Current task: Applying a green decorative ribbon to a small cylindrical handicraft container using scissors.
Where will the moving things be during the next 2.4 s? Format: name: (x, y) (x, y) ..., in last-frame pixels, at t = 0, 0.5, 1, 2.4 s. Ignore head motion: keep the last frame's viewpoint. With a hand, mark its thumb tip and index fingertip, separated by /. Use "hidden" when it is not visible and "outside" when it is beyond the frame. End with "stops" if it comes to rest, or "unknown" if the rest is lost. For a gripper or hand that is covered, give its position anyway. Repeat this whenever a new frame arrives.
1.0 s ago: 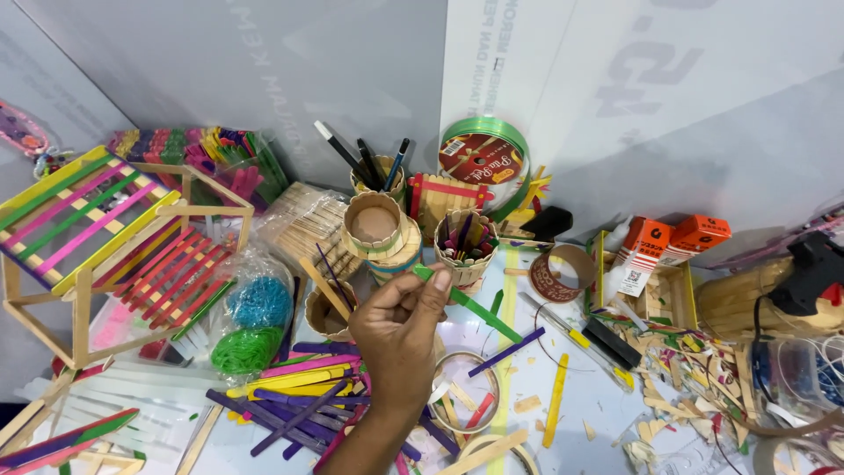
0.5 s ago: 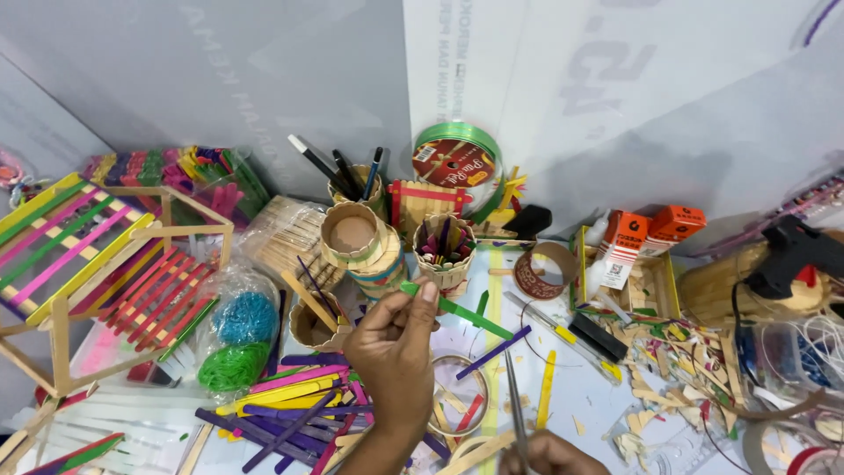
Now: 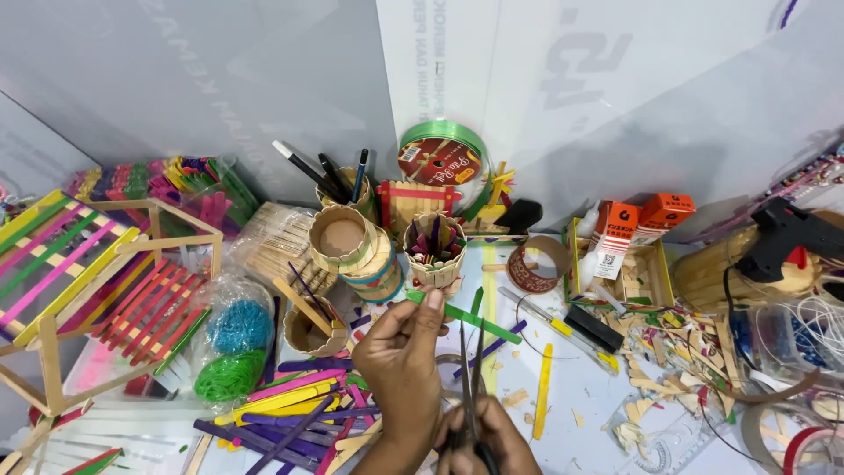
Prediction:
green craft stick: (464, 317) (445, 304) (478, 323) (484, 305)
black-handled scissors: (471, 409) (496, 359) (524, 303) (553, 344)
left hand: (435, 299)/(441, 302) (418, 290)/(418, 284) (482, 316)/(478, 324) (466, 307)/(470, 310)

